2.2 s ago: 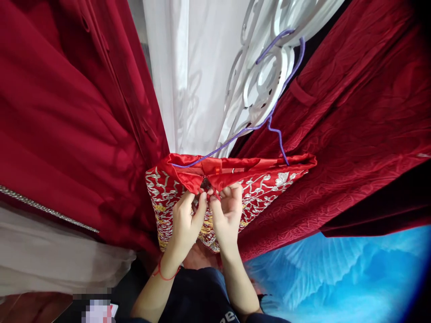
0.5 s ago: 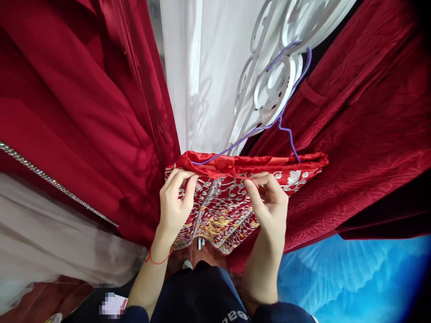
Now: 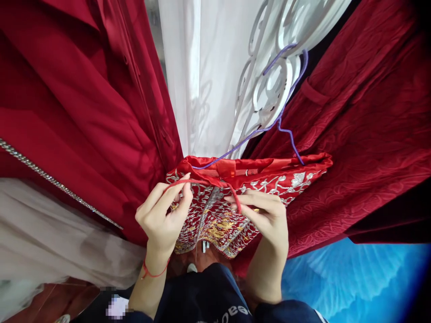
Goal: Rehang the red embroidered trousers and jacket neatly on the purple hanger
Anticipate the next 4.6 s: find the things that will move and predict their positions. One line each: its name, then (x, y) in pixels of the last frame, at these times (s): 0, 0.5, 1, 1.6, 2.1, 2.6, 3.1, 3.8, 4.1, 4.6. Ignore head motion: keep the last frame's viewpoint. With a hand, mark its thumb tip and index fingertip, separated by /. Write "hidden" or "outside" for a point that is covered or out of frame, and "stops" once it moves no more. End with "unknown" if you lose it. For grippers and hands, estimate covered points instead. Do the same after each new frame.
red embroidered trousers: (226, 203) (232, 201) (233, 195) (233, 197) (230, 202) (227, 196) (227, 198) (227, 199) (226, 198) (232, 194)
left hand: (185, 187)/(190, 183) (200, 194)/(208, 193) (225, 210)/(227, 210) (229, 206)/(226, 197) (217, 184)/(216, 187) (191, 175)/(190, 173) (180, 172)/(180, 168) (209, 186)/(202, 177) (196, 187)/(190, 179) (216, 200)/(204, 180)
right hand: (233, 203)/(224, 200) (233, 200)/(224, 189) (234, 205)/(222, 199) (230, 200)/(215, 195) (235, 187)/(231, 183) (242, 178)/(243, 174) (247, 175)/(248, 170) (227, 184)/(228, 172) (227, 173)/(217, 167) (232, 185)/(234, 178)

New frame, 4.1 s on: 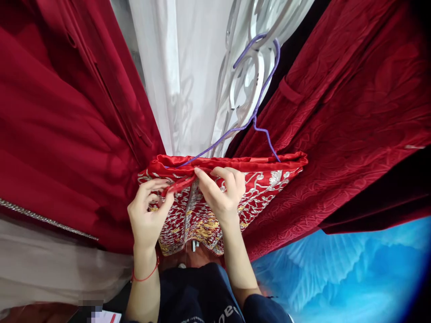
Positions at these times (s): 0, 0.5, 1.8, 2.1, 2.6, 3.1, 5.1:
red embroidered trousers: (203, 202) (209, 198) (224, 200) (230, 206) (240, 219) (240, 214) (236, 219)
left hand: (172, 191)/(165, 183) (192, 205)/(178, 185) (198, 191)/(189, 174) (194, 190)/(182, 174) (146, 160)/(151, 162) (175, 143)/(170, 155) unknown
right hand: (205, 175)/(193, 169) (209, 187)/(211, 181) (257, 179)/(268, 158) (269, 184)/(305, 165) (312, 166)/(304, 169) (331, 167)/(321, 158) (331, 185)/(331, 187)

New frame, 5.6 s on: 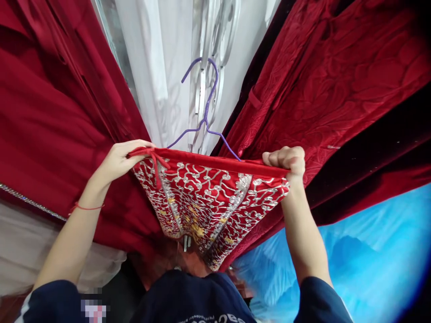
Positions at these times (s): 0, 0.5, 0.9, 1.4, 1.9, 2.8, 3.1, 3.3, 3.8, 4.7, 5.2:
red embroidered trousers: (201, 199) (191, 201) (192, 202) (189, 195) (190, 197) (195, 197) (195, 199) (194, 204) (199, 195) (203, 192) (203, 192)
right hand: (292, 160)/(287, 166) (263, 155)/(280, 179) (265, 175)/(260, 170) (274, 156)/(273, 153) (270, 164)/(261, 163) (269, 158)/(266, 172) (258, 169)/(261, 173) (255, 171)/(262, 173) (240, 201)/(252, 190) outside outside

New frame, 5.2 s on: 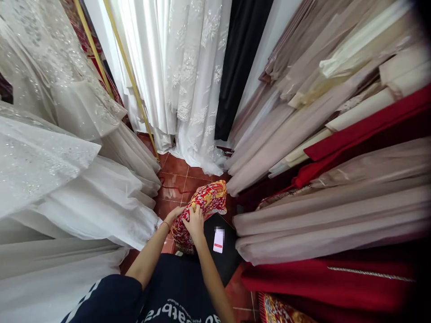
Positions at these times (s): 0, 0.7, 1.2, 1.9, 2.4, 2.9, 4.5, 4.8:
red and gold embroidered jacket: (199, 208) (195, 218) outside hidden hidden hidden hidden hidden
left hand: (192, 204)/(189, 201) (219, 244)/(219, 244) (252, 267)/(258, 232) outside unknown
right hand: (186, 217)/(188, 208) (222, 213)/(218, 215) unknown

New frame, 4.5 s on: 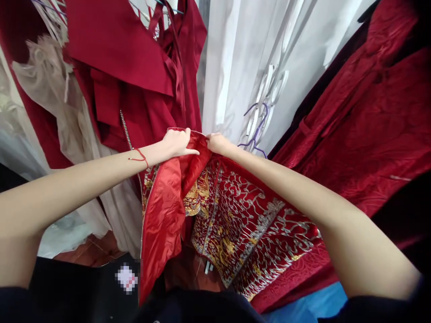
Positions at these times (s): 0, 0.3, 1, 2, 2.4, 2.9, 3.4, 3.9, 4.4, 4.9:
red and gold embroidered jacket: (172, 197) (184, 205) (154, 227) (179, 188) (185, 188) (183, 183) (188, 167) (186, 173) (181, 175) (196, 193)
left hand: (200, 154)/(185, 133) (204, 162)/(193, 141) (186, 167)/(175, 159) (229, 146)/(220, 143) (231, 150)/(224, 148) (238, 151)/(229, 150) (211, 145)/(198, 133) (188, 144)/(186, 141) (188, 145)/(184, 146) (210, 169)/(207, 148)
right hand: (202, 146)/(205, 142) (198, 151)/(197, 149) (203, 170)/(199, 161) (251, 161)/(245, 165) (234, 159)/(229, 165) (232, 164)/(232, 167) (248, 154)/(251, 164) (256, 164)/(252, 166) (249, 160)/(258, 166) (260, 158)/(257, 156)

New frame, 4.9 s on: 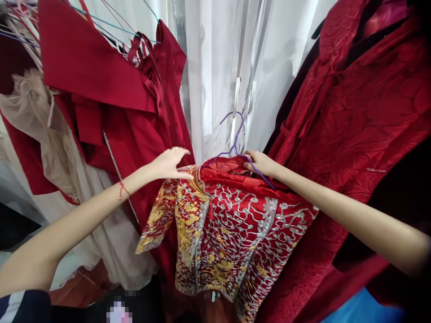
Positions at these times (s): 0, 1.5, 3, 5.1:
red and gold embroidered jacket: (183, 206) (193, 201) (171, 214) (190, 213)
left hand: (194, 179)/(191, 159) (177, 187)/(175, 186) (193, 179)/(177, 170) (200, 179)/(190, 172)
right hand: (245, 164)/(242, 162) (257, 152)/(255, 154) (262, 154)/(255, 159) (329, 193)/(331, 201)

